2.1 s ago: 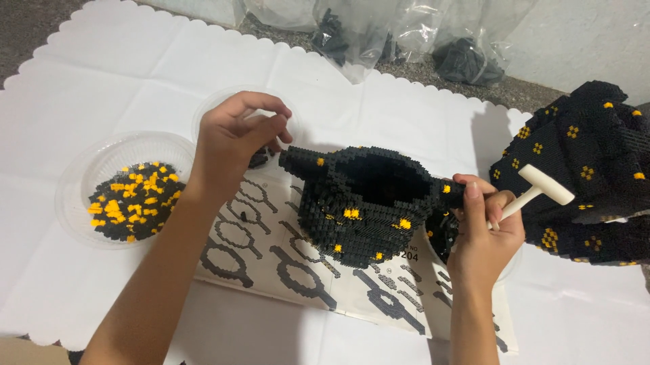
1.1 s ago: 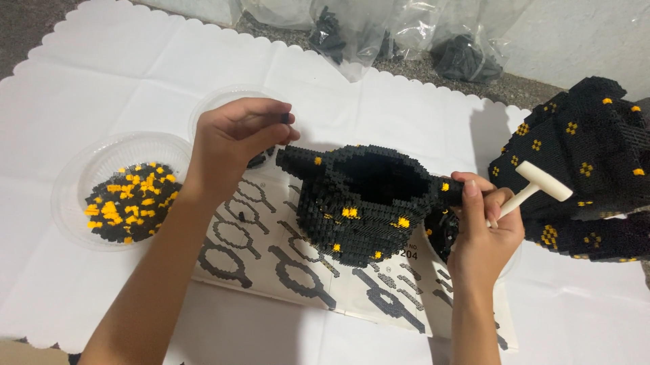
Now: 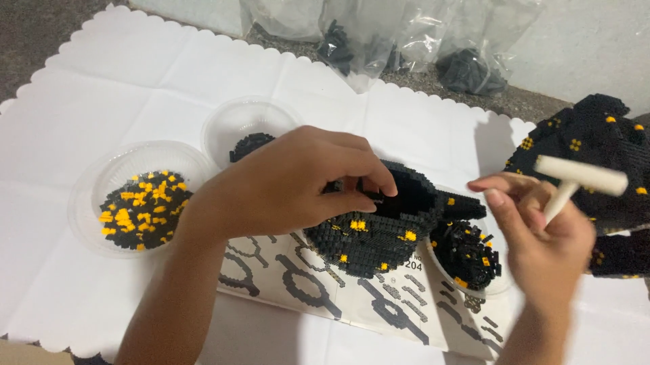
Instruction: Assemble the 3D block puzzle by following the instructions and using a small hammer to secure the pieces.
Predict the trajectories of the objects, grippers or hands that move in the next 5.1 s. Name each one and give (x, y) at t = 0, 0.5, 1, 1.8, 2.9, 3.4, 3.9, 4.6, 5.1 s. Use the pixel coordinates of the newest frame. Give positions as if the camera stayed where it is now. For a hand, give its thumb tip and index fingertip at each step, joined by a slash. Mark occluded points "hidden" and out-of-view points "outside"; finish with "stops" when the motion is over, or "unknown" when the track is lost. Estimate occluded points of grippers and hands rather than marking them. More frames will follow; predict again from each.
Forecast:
small white hammer: (571, 187) (462, 174) (453, 186) (503, 185) (493, 182) (492, 181) (492, 182) (497, 168) (461, 176)
long black mini brick: (374, 196) (369, 200) (369, 201) (363, 192) (364, 194) (362, 197) (360, 199) (363, 208) (362, 209)
left hand: (373, 208)/(390, 201) (366, 211)/(375, 201) (365, 209)/(375, 202) (357, 189)/(366, 190) (357, 192)/(364, 195) (351, 195)/(357, 202) (346, 196)/(357, 203) (351, 210)/(361, 211) (351, 206)/(361, 218)
right hand: (493, 198)/(534, 231) (433, 211)/(454, 258) (433, 231)/(482, 219) (472, 225)/(521, 237) (468, 228)/(454, 235) (467, 228)/(450, 234) (463, 225)/(469, 249) (462, 210)/(524, 212) (437, 228)/(425, 213)

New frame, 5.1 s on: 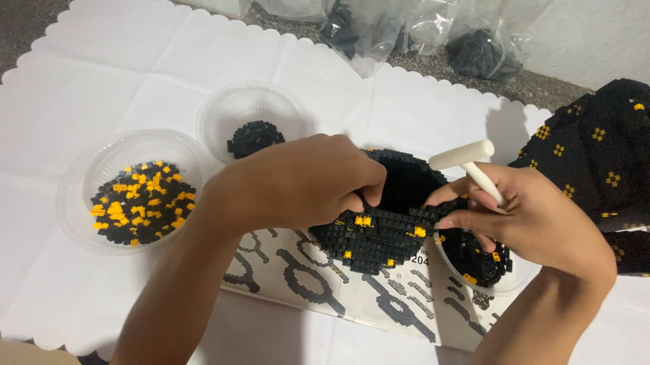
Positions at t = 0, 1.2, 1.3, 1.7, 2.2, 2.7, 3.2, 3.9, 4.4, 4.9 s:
small white hammer: (470, 166) (552, 141) (560, 138) (532, 146) (497, 158) (494, 158) (489, 159) (473, 162) stops
long black mini brick: (364, 201) (361, 198) (359, 198) (353, 167) (330, 158) stops
left hand: (352, 197)/(363, 210) (345, 192)/(355, 206) (348, 194)/(356, 206) (348, 171)/(354, 170) (316, 155)/(326, 160) (318, 157)/(330, 159) (316, 153)/(330, 159) (319, 156)/(328, 160) stops
right hand: (442, 220)/(430, 205) (488, 189)/(552, 207) (497, 186)/(563, 204) (485, 185)/(547, 210) (468, 196)/(522, 215) (461, 199)/(520, 212) (478, 197)/(523, 203) (457, 195)/(436, 202) (462, 189)/(432, 199) (463, 186)/(435, 202)

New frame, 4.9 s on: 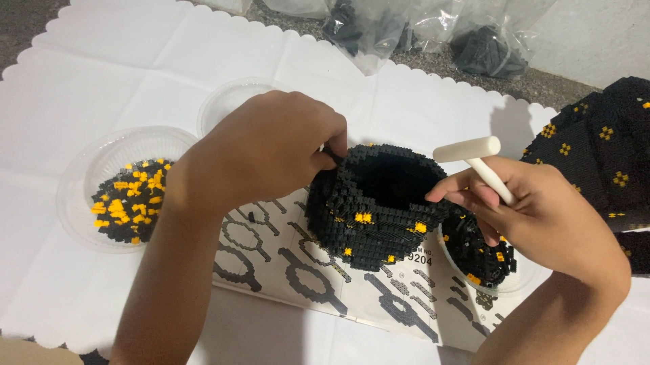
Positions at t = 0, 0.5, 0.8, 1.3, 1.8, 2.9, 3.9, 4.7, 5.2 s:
small white hammer: (475, 162) (475, 162) (470, 165) (452, 161) stops
long black mini brick: (333, 155) (334, 155) (335, 155) (334, 155) (334, 155) (335, 153) (334, 154) (334, 154) (297, 181)
right hand: (467, 186)/(438, 201) (467, 186)/(436, 201) (458, 183)/(430, 206) (454, 180)/(429, 204) (452, 183)/(432, 203) (450, 178)/(429, 198) (448, 180)/(427, 203) (447, 179)/(419, 203) (448, 183)/(421, 203)

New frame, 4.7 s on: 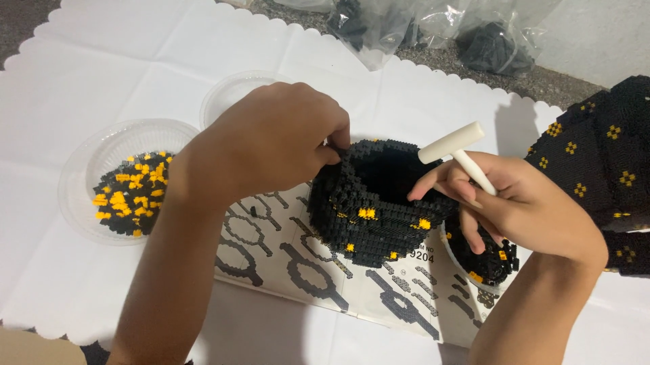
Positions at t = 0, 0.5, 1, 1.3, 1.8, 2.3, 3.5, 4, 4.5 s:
small white hammer: (460, 154) (461, 156) (445, 158) (445, 165) (447, 163) (445, 161) (419, 226) stops
hollow black and yellow block model: (381, 202) (381, 202) (381, 202) (381, 202) (381, 202) (384, 201) (378, 217) (381, 216) (383, 215)
long black mini brick: (336, 149) (299, 176) (272, 196) (259, 206) (266, 210) (266, 210) hidden hidden hidden
short black mini brick: (253, 210) (253, 210) (300, 209) (334, 208) (403, 207) (410, 208) hidden hidden hidden
left hand: (328, 150)/(334, 149) (326, 145)/(337, 148) (245, 212)/(262, 204) (241, 220)/(253, 213) (395, 208)/(398, 202) (394, 212)/(402, 203) (392, 291)/(389, 280) (397, 293)/(395, 276) (406, 290)/(399, 272)
right hand: (450, 176)/(422, 200) (452, 180)/(424, 200) (441, 182)/(460, 211) (434, 199)/(446, 215) (433, 203)/(452, 214) (435, 202)/(451, 213) (430, 259)/(455, 270) (420, 268)/(456, 265) (423, 262)/(456, 263)

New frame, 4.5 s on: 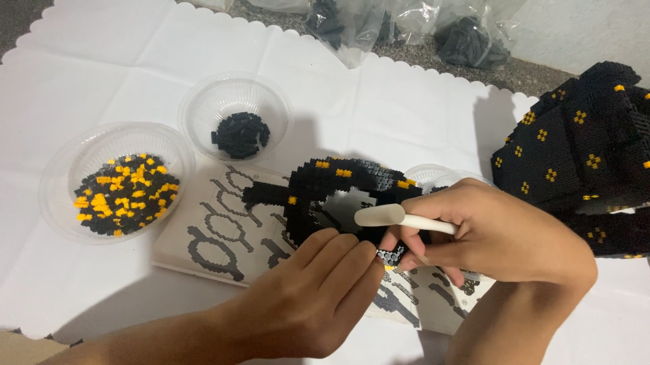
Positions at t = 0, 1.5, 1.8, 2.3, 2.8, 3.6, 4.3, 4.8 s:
small white hammer: (397, 218) (437, 133) (450, 152) (405, 173) (467, 167) (449, 160) (417, 167) (444, 159)
hollow black and yellow block model: (349, 209) (342, 184) (341, 180) (341, 178) (333, 179) (333, 175) (324, 178) (324, 178)
left hand: (377, 282)/(373, 265) (373, 183)/(364, 189) (376, 178)/(368, 187) (377, 181)/(350, 197) (379, 185)/(330, 176) (374, 199)/(387, 157) (376, 194)/(390, 147) (376, 197)/(391, 149)
right hand: (402, 256)/(433, 255) (473, 152)/(450, 154) (468, 180)/(460, 169) (428, 203)/(419, 171) (479, 195)/(476, 176) (470, 196)/(451, 193) (437, 197)/(433, 167) (458, 188)/(455, 162)

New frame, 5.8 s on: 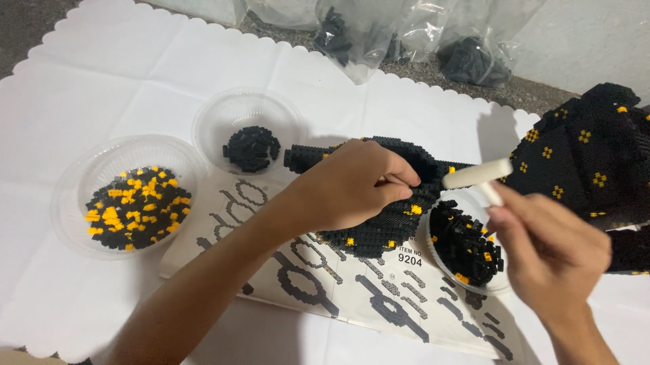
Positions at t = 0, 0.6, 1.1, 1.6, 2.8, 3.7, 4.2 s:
small white hammer: (481, 181) (480, 195) (466, 209) (462, 200) (502, 181) (482, 187) (471, 187)
left hand: (407, 189)/(420, 182) (402, 198)/(407, 185) (412, 203)/(408, 198) (442, 142)/(411, 182) (409, 202)/(400, 158) (410, 202)/(402, 178) (405, 200)/(398, 185)
right hand: (493, 206)/(493, 187) (482, 214)/(475, 198) (470, 228)/(461, 213) (471, 222)/(471, 206) (505, 201)/(494, 190) (485, 206)/(472, 216) (478, 207)/(465, 206)

